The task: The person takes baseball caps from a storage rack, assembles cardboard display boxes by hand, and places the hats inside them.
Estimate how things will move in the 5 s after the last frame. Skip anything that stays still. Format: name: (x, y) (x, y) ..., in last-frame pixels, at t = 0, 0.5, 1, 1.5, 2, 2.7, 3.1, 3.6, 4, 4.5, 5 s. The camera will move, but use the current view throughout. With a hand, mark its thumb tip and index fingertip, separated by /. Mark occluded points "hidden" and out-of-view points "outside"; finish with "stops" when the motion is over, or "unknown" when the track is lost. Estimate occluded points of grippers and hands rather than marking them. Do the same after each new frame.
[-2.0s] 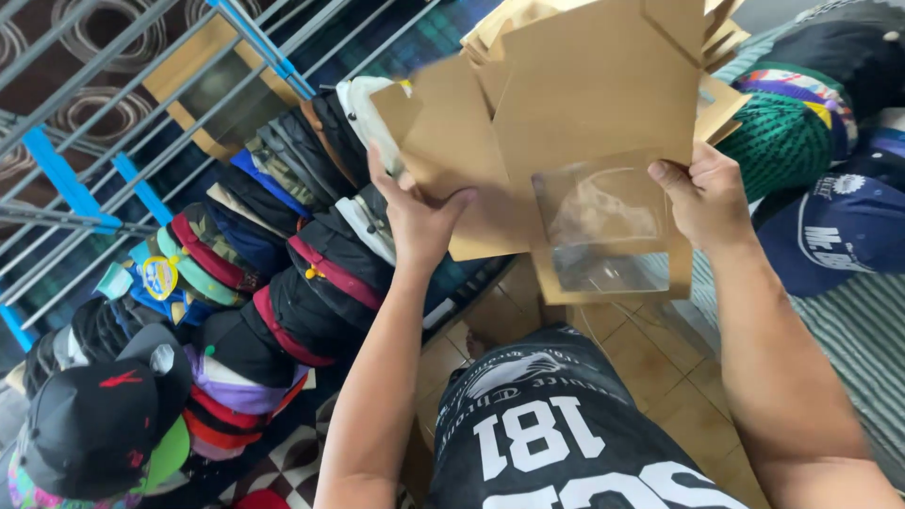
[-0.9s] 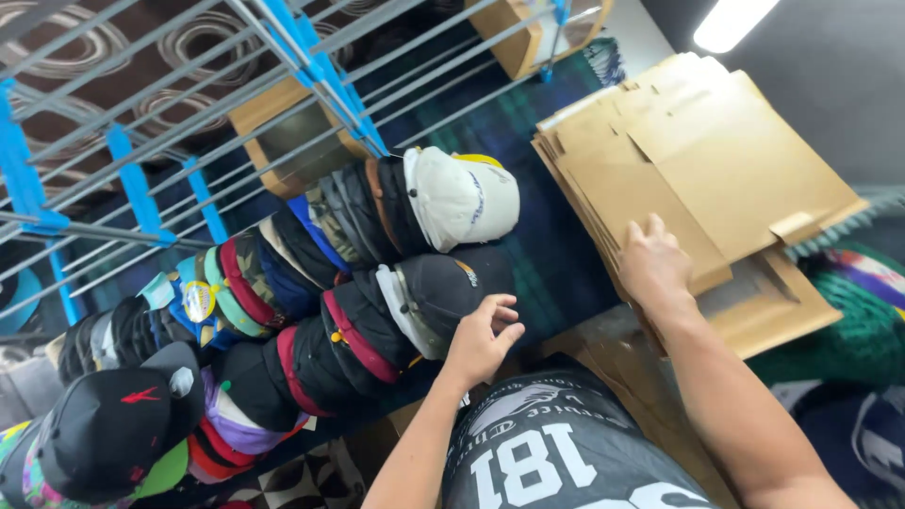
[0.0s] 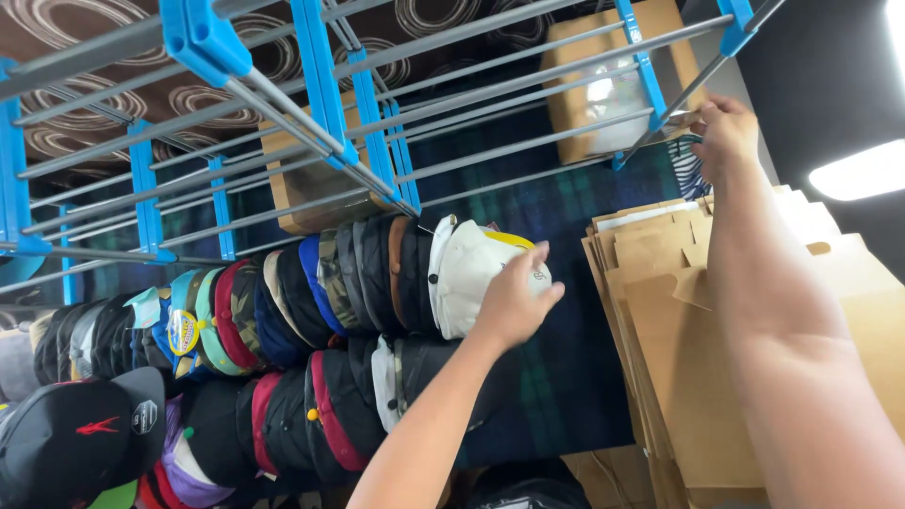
cardboard window box: (622, 82) (559, 81) (534, 104) (581, 189) (639, 380) (574, 383) (562, 371) (546, 379) (547, 380) (558, 370) (577, 413)
white cap with multicolored streaks: (617, 102) (561, 91) (539, 122) (584, 200) (635, 454) (556, 469) (575, 469) (579, 485) (579, 482) (612, 471) (594, 505)
left hand: (559, 287)/(543, 249) (531, 168)/(479, 124) (522, 195)/(480, 157) (561, 273)/(519, 235) outside/(526, 432) outside/(494, 467) outside/(560, 471) outside/(551, 468) outside/(552, 478) outside/(577, 434) outside/(536, 447)
right hand: (704, 102)/(698, 105) (614, 149)/(621, 144) (596, 163)/(614, 135) (659, 192)/(674, 175) (694, 373)/(685, 338) (619, 460)/(644, 430) (617, 471)/(632, 439) (614, 496)/(630, 476) (616, 498)/(628, 488) (633, 488)/(627, 484) (639, 493)/(654, 485)

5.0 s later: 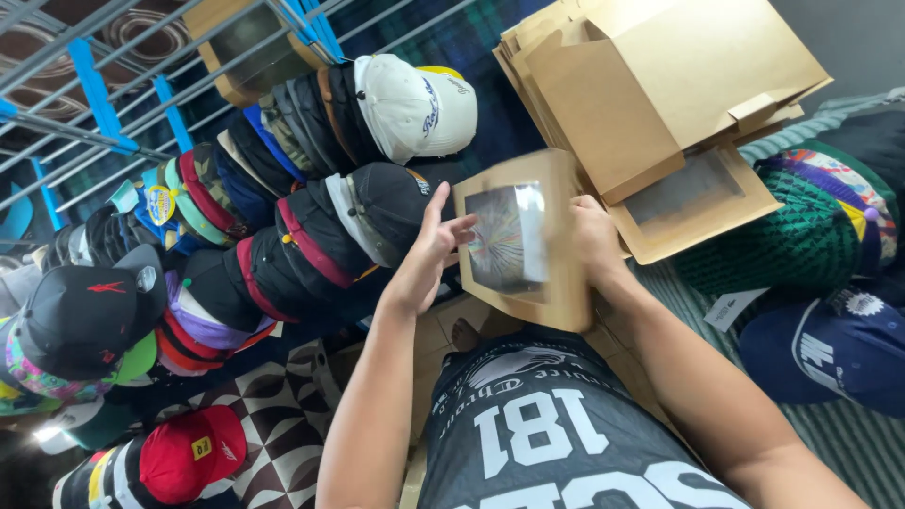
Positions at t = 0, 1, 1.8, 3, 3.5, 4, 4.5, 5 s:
cardboard window box: (523, 240) (312, 436) (242, 438) (512, 237) (508, 239) (503, 256) (503, 255) (486, 253)
white cap with multicolored streaks: (506, 240) (327, 207) (105, 301) stops
left hand: (445, 230)/(439, 188) outside/(296, 491) outside/(202, 457) (524, 299)/(491, 223) (482, 250)/(486, 208) (479, 257)/(495, 216) (480, 241)/(502, 208) (460, 221)/(461, 207)
right hand: (545, 229)/(558, 223) (403, 168)/(407, 165) (188, 282)/(196, 249) (527, 276)/(545, 232) (517, 285)/(544, 243) (530, 280)/(556, 256) (509, 289)/(543, 266) (522, 294)/(543, 278)

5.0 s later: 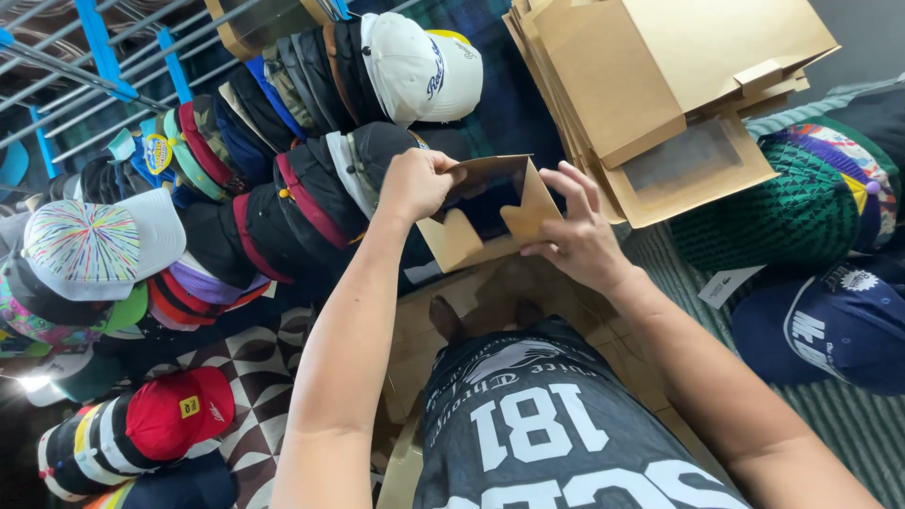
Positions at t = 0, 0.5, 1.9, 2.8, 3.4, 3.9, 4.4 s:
cardboard window box: (485, 212) (482, 213) (454, 123) outside hidden hidden hidden
left hand: (461, 180)/(463, 166) (443, 218)/(454, 201) (385, 163)/(375, 151) (483, 143)/(471, 103) (450, 207)/(442, 186) (306, 96)/(282, 75) (283, 46)/(278, 64)
right hand: (519, 253)/(541, 239) (533, 255)/(513, 197) (553, 207)/(554, 194) (894, 31)/outside (581, 142)/(601, 114) (360, 41)/(373, 11) (310, 66)/(338, 46)

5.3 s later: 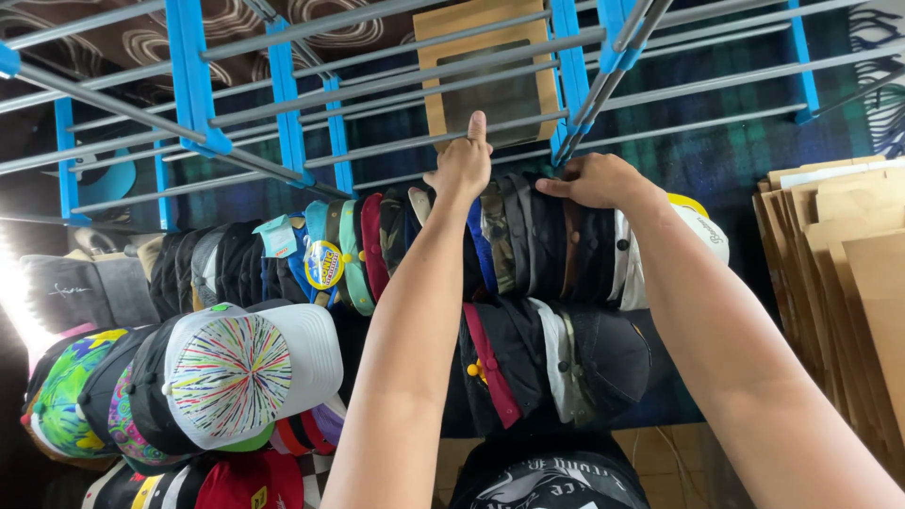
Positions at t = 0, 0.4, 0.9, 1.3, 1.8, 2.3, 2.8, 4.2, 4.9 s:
cardboard window box: (485, 78) (485, 78) (491, 76) (465, 102) (455, 106) (447, 101) (447, 101) (634, 302) outside
olive green cap: (488, 93) (488, 93) (491, 92) (461, 119) (456, 123) (444, 117) (444, 117) (658, 315) outside
blue and gray metal rack: (382, 85) (382, 85) (382, 85) (382, 85) (382, 85) (382, 85) (368, 95) (388, 105) (429, 110)
left hand: (476, 110)/(495, 157) (477, 104)/(474, 141) (449, 136)/(441, 138) (422, 154)/(404, 156) (453, 199)/(404, 176) (327, 173)/(330, 189) (181, 92)/(164, 86) (215, 156)/(236, 146) outside/(772, 465)
right hand: (533, 184)/(563, 189) (554, 147)/(567, 156) (511, 156)/(567, 116) (518, 144)/(544, 125) (522, 142)/(533, 124) (556, 101)/(550, 139) (567, 69)/(564, 109) (814, 320)/(825, 308) outside

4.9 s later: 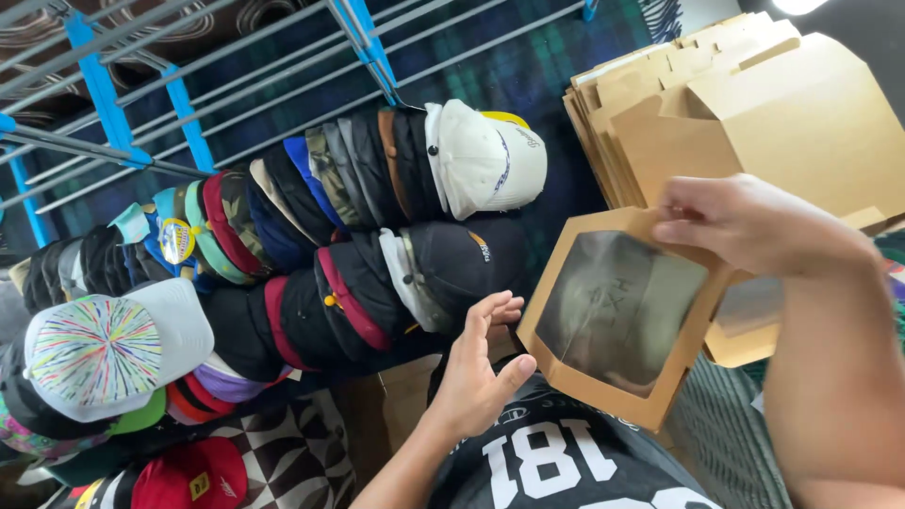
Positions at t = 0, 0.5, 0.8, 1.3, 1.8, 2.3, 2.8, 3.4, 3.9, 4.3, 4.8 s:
cardboard window box: (622, 311) (586, 276) (589, 267) (587, 271) (562, 273) (585, 278) (611, 292) (380, 352) (330, 507) (342, 458) (493, 389)
olive green cap: (619, 311) (590, 277) (597, 270) (596, 278) (565, 271) (610, 300) (608, 304) (476, 273) (147, 334) stops
left hand: (532, 358)/(509, 295) (591, 341)/(564, 277) (614, 343)/(601, 262) (618, 345)/(578, 258) (577, 315)/(543, 239) (587, 289)/(537, 202) (487, 310)/(473, 267) (300, 464)/(324, 430) outside outside/(270, 489) (493, 453)/(428, 329)
right hand: (655, 231)/(687, 238) (583, 218)/(592, 197) (623, 271)/(628, 251) (619, 293)/(635, 267) (588, 295)/(605, 294) (623, 283)/(618, 279) (641, 295)/(648, 296) (558, 241)/(563, 257) (246, 298)/(238, 294) (269, 330)/(271, 302) (546, 351)/(570, 304)

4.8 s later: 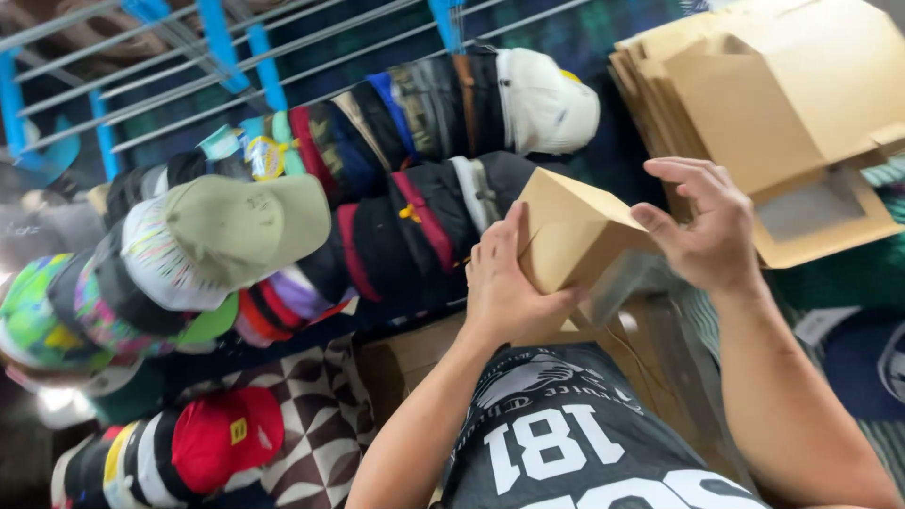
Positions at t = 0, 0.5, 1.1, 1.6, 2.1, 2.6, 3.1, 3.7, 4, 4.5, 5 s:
cardboard window box: (583, 240) (628, 225) (629, 246) (636, 235) (614, 244) (624, 238) (623, 184) (586, 194) (570, 195) (540, 218) (575, 200)
left hand: (580, 302)/(517, 203) (663, 272)/(615, 195) (615, 254)/(624, 206) (583, 199)/(593, 183) (576, 302)/(596, 253) (550, 250)/(516, 187) (547, 172)/(472, 121) (485, 192)/(469, 165) (479, 210)/(463, 183) (459, 212)/(447, 188) (474, 192)/(468, 168)
right hand: (627, 212)/(649, 167) (646, 252)/(667, 211) (641, 280)/(662, 243) (691, 269)/(693, 262) (672, 288)/(665, 267) (692, 236)/(714, 160) (708, 181)/(711, 171) (690, 175)/(780, 105) (652, 216)/(690, 128) (642, 241)/(664, 196) (704, 229)/(706, 201)

